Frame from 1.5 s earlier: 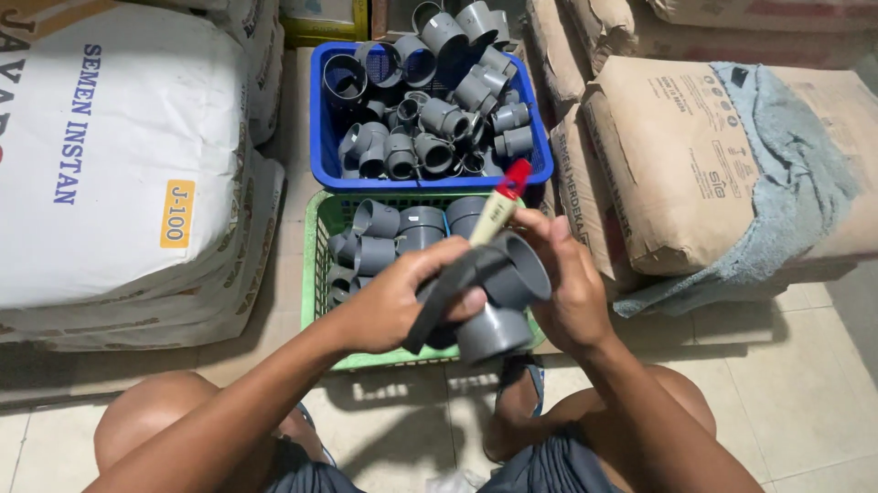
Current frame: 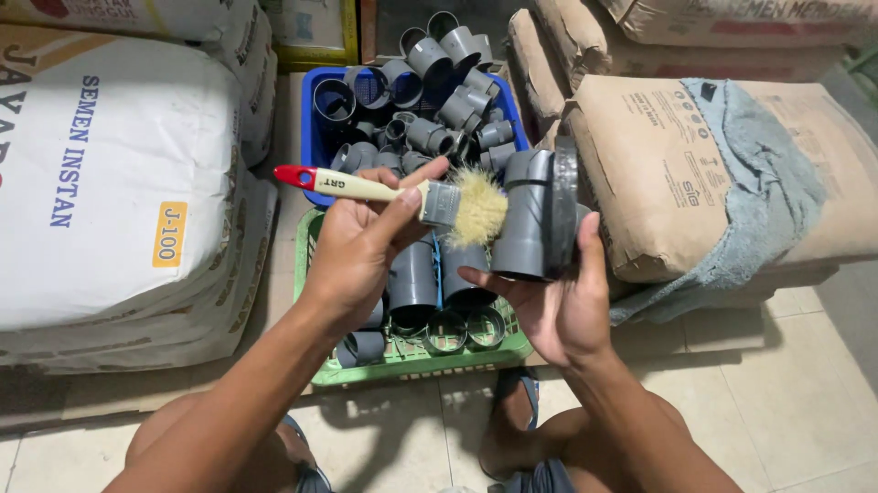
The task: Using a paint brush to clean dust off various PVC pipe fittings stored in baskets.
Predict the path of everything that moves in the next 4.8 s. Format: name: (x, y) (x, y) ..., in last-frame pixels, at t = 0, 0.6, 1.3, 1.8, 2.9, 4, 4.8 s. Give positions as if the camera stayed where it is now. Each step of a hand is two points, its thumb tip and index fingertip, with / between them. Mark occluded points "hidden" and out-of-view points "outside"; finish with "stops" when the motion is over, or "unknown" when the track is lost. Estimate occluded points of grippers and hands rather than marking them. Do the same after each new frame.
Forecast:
paint brush with cream and red handle: (405, 199) (453, 237) (407, 243) (437, 280) (418, 235) (390, 214) (436, 263)
gray PVC tee fitting with black strap: (535, 215) (558, 199) (508, 231) (515, 230) (517, 222) (528, 227) (531, 261)
left hand: (416, 194)/(398, 189) (375, 214)/(417, 214) (377, 284)/(403, 245) (407, 307)/(432, 276) (392, 268)/(418, 234) (367, 248)/(397, 215) (404, 286)/(437, 260)
right hand: (594, 215)/(511, 200) (616, 201)/(562, 190) (540, 226)/(521, 198) (533, 221)/(548, 181) (505, 256)/(529, 191) (537, 263)/(573, 208) (570, 226)/(543, 194)

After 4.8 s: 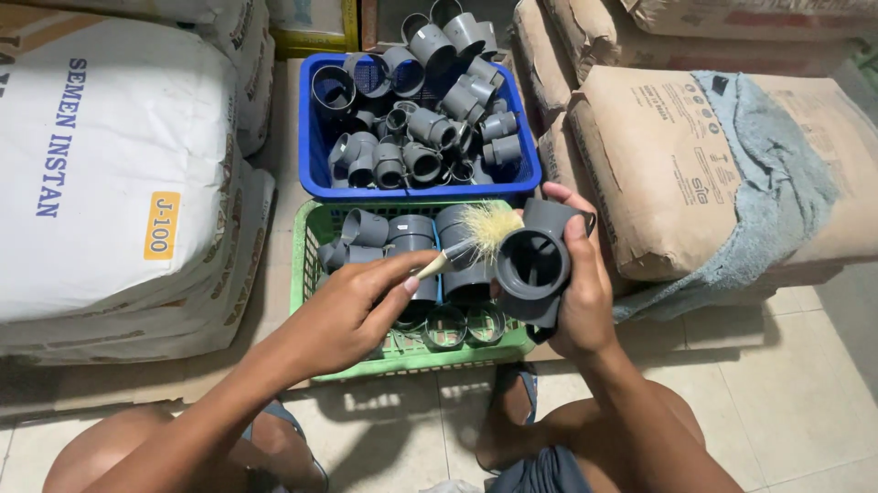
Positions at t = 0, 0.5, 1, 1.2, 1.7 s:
paint brush with cream and red handle: (439, 262) (438, 262) (446, 257) (458, 252) (452, 263)
gray PVC tee fitting with black strap: (538, 260) (539, 265) (516, 275) (564, 245) (553, 252)
left hand: (406, 285)/(440, 258) (407, 290)/(438, 256) (419, 275)/(456, 260) (430, 271)/(463, 258) (429, 290)/(447, 269)
right hand: (580, 225)/(551, 190) (581, 221)/(549, 192) (563, 230)/(538, 202) (622, 214)/(588, 179) (587, 223)/(596, 192)

